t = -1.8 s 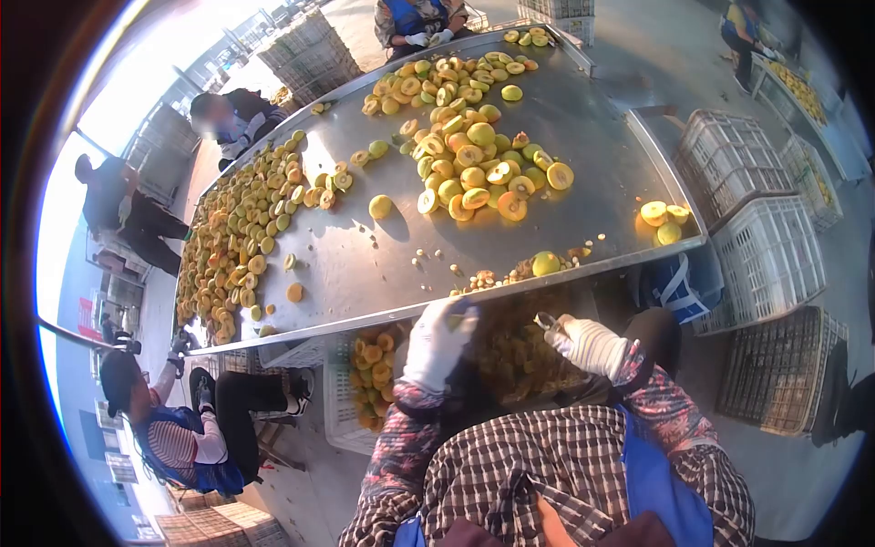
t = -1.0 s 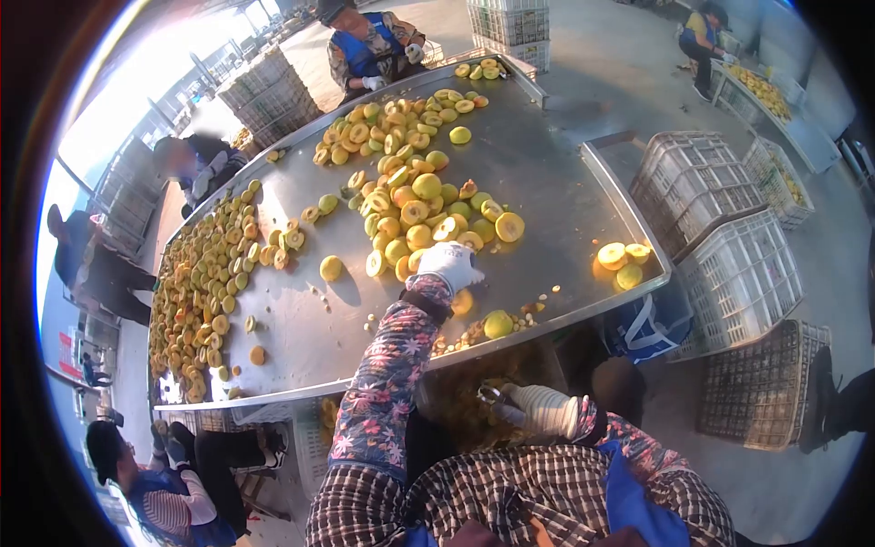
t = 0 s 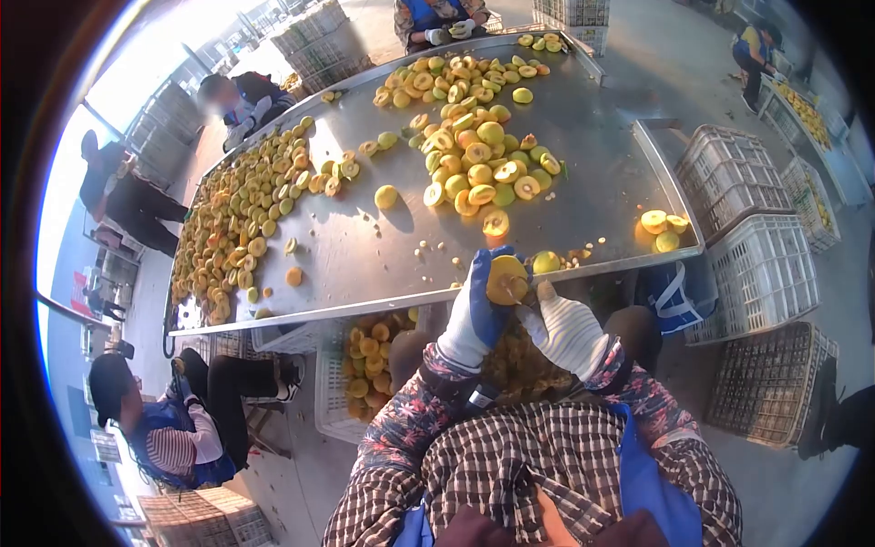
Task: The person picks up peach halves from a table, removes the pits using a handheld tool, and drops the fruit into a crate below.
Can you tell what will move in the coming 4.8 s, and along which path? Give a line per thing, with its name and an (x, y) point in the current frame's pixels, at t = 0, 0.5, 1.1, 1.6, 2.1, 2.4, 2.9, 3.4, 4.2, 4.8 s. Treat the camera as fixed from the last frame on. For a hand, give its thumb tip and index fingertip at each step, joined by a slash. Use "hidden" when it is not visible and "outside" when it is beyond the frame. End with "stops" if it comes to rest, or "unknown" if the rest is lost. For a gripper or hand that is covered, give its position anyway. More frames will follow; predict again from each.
metal pitting tool: (521, 291) (509, 316) (508, 316) (503, 320) (497, 333) (509, 339) (525, 336) (536, 323) (506, 288) (510, 305)
yellow peach half: (506, 280) (493, 302) (493, 306) (498, 305) (499, 312) (471, 302) hidden hidden hidden hidden
yellow peach half: (526, 187) (526, 187) (526, 187) (526, 187) (526, 187) (526, 187) (526, 187) (523, 191) (500, 281) (496, 298)
left hand: (512, 277)/(509, 255) (484, 287)/(496, 276) (482, 286)/(495, 283) (477, 287)/(495, 286) (482, 279)/(505, 290) (467, 282)/(473, 284) (469, 228)/(463, 213) (532, 207)/(526, 192) (490, 271)/(500, 254) (469, 271)/(507, 279)
right hand: (524, 310)/(535, 295) (506, 329)/(519, 308) (501, 334)/(512, 319) (504, 326)/(498, 348) (498, 334)/(493, 363) (519, 349)/(522, 363) (533, 351)/(538, 342) (541, 341)/(541, 331) (502, 314)/(510, 299) (508, 323)/(522, 301)

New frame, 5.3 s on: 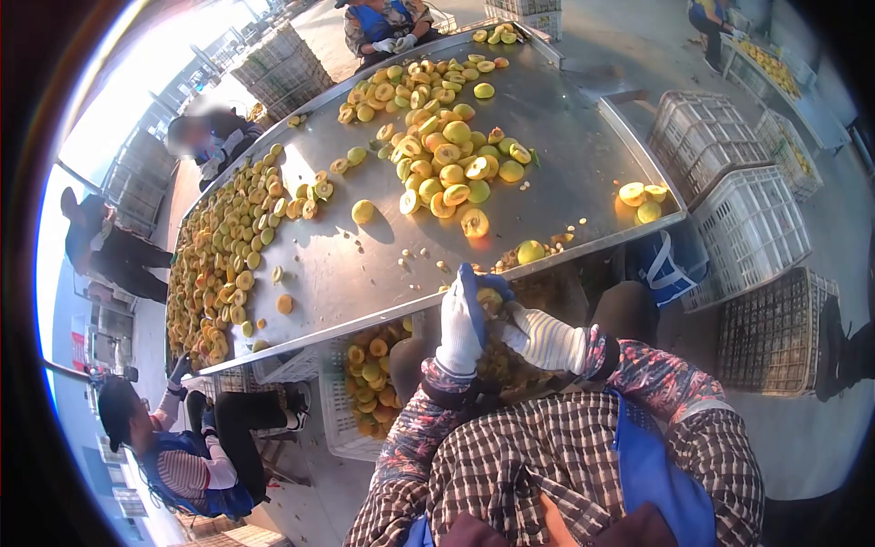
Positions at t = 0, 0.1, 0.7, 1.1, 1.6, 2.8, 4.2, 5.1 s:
metal pitting tool: (505, 316) (503, 318) (493, 321) (494, 323) (506, 322) (545, 315) (488, 309) (483, 310)
yellow-green peach half: (530, 252) (530, 252) (530, 252) (530, 252) (530, 252) (518, 242) (471, 298) (477, 295)
left hand: (470, 273)/(497, 286) (469, 272)/(499, 289) (458, 274)/(490, 296) (456, 273)/(490, 298) (466, 274)/(487, 292) (519, 235)/(530, 228) (479, 291)/(477, 270) (455, 263)/(491, 281)
right hand: (495, 329)/(494, 312) (499, 333)/(499, 317) (493, 331)/(490, 326) (493, 329)/(493, 350) (519, 325)/(518, 352) (546, 333)/(550, 316) (486, 320)/(496, 295) (479, 322)/(472, 314)

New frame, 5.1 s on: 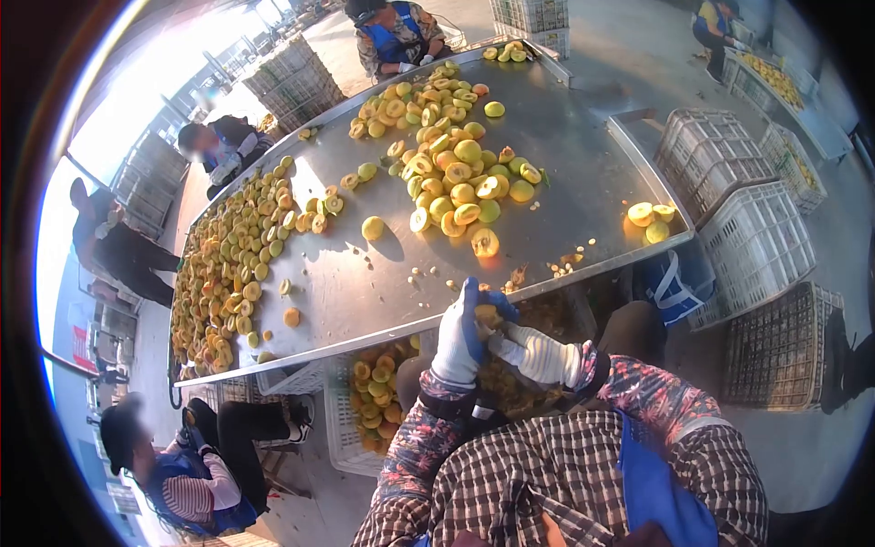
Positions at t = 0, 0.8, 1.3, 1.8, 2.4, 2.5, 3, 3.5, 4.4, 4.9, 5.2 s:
metal pitting tool: (494, 331) (505, 340) (555, 325) (538, 254) (479, 268) (482, 262) (532, 276) (535, 264) (499, 318) (502, 332) (501, 336)
yellow peach half: (466, 213) (466, 213) (466, 213) (466, 213) (466, 213) (466, 213) (466, 213) (466, 212) (489, 309) (490, 317) (490, 320)
bunch of peach pit scraps: (517, 278) (517, 278) (517, 278) (497, 284) (483, 283) (485, 284) hidden hidden hidden hidden hidden
left hand: (467, 283)/(502, 302) (472, 279)/(500, 286) (353, 357)/(334, 358) (444, 290)/(444, 271) (475, 294)/(488, 290) (476, 295)/(490, 286) (453, 294)/(458, 280) (465, 215)/(455, 195) (482, 308)/(483, 286) (487, 313)/(489, 299) (489, 311)/(495, 301)
right hand: (490, 342)/(483, 334) (522, 346)/(528, 370) (578, 344)/(577, 326) (555, 263)/(550, 254) (493, 287)/(485, 288) (496, 286)/(485, 285) (541, 296)/(527, 287) (541, 290)/(527, 270) (505, 338)/(510, 318) (499, 348)/(508, 331) (498, 351)/(497, 332)

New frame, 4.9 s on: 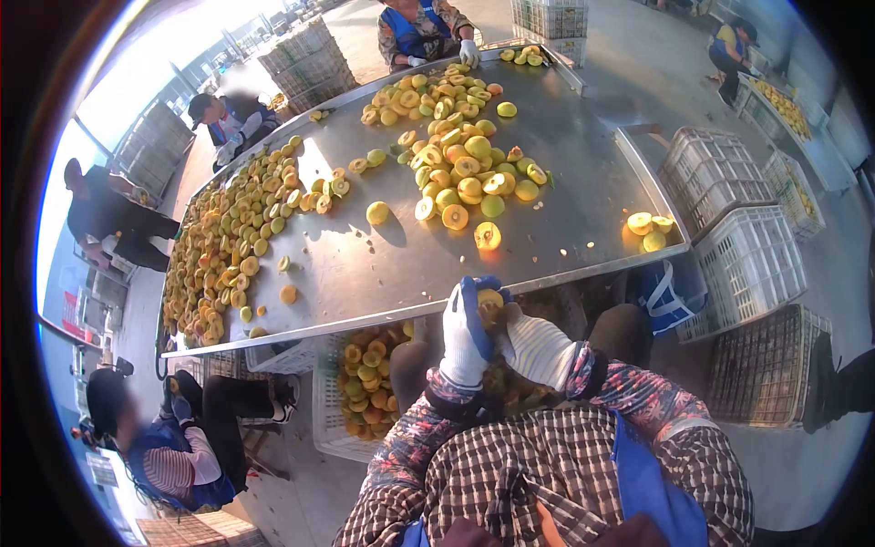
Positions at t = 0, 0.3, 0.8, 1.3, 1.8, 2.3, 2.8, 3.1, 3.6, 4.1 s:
metal pitting tool: (500, 320) (499, 323) (493, 324) (494, 330) (528, 341) (528, 332) hidden hidden hidden (498, 297)
orange-yellow peach half: (488, 237) (488, 237) (488, 237) (488, 237) (488, 237) (490, 236) (470, 251) (476, 283) (474, 301) (461, 314)
left hand: (488, 299)/(491, 287) (491, 298)/(496, 289) (487, 293)/(493, 290) (490, 297)/(505, 292) (399, 303)/(399, 313) (485, 228)/(472, 224) (480, 250)/(476, 242) (457, 299)/(455, 285) (479, 318)/(471, 301) (464, 313)/(460, 298)
right hand: (497, 335)/(507, 320) (496, 338)/(495, 320) (492, 334)/(492, 333) (500, 328)/(498, 358) (535, 356)/(541, 339) (542, 349)/(540, 322) (527, 315)/(527, 282) (464, 320)/(461, 281) (460, 322)/(452, 299) (503, 317)/(501, 315)

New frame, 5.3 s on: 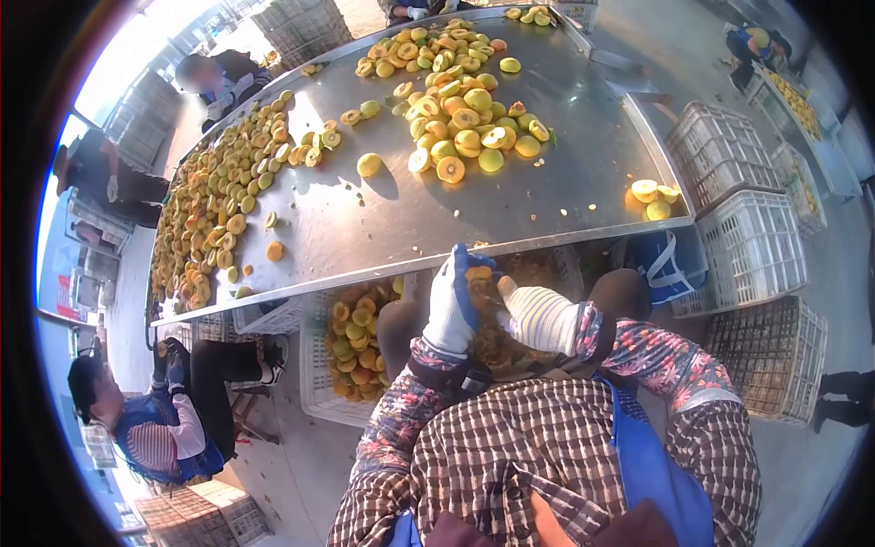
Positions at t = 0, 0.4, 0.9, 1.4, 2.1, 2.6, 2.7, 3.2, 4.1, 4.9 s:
orange-yellow peach half: (479, 278) (477, 277) (475, 282) (481, 276) (484, 276) (486, 271) (483, 271) (485, 275) (481, 273) (533, 284)
left hand: (458, 250)/(483, 260) (456, 250)/(482, 261) (446, 253)/(469, 262) (445, 252)/(472, 256) (451, 247)/(479, 255) (459, 241)/(482, 255) (460, 243)/(484, 258) (459, 243)/(480, 258) (465, 237)/(487, 261) (517, 243)/(531, 264)
right hand: (500, 308)/(507, 294) (497, 307)/(497, 282) (488, 314)/(497, 293) (483, 311)/(485, 295) (475, 311)/(478, 294) (477, 303)/(478, 296) (480, 301)/(477, 307) (476, 301)/(474, 295) (476, 303)/(477, 296) (514, 302)/(522, 315)

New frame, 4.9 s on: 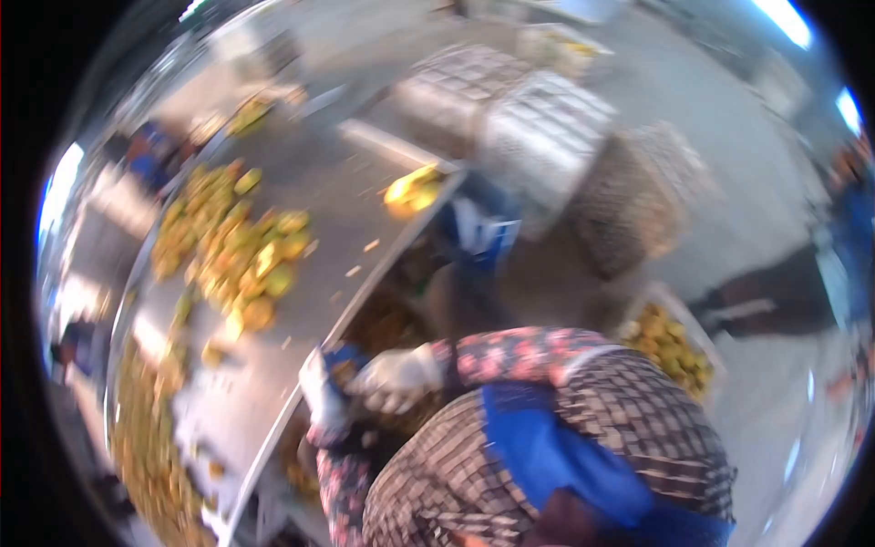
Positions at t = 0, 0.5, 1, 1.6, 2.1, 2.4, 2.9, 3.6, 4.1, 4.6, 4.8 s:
metal pitting tool: (335, 383) (344, 374) (367, 364) (359, 349) (347, 349) (309, 354) (319, 378) (318, 391) (317, 392) (316, 386) (321, 396)
orange-yellow peach half: (343, 369) (334, 365) (305, 361) hidden hidden hidden hidden hidden hidden hidden hidden
orange-yellow peach half: (257, 315) (257, 315) (257, 315) (257, 315) (264, 314) (282, 356) (306, 384) (305, 396) stops
left hand: (314, 346)/(340, 348) (303, 340)/(330, 344) (308, 343)/(298, 343) (237, 400)/(225, 402) (266, 308)/(257, 306) (269, 351)/(274, 340) (311, 375)/(292, 360) (271, 387)/(286, 379) (265, 392)/(281, 379) stops
right hand: (348, 390)/(358, 395) (348, 379)/(357, 393) (372, 376)/(380, 375) (366, 359)/(374, 351) (353, 362)/(360, 354) (319, 369)/(324, 364) (333, 391)/(330, 369) (332, 397)/(321, 378) (329, 400)/(336, 376) (327, 405)/(332, 382) (332, 410)/(333, 389)

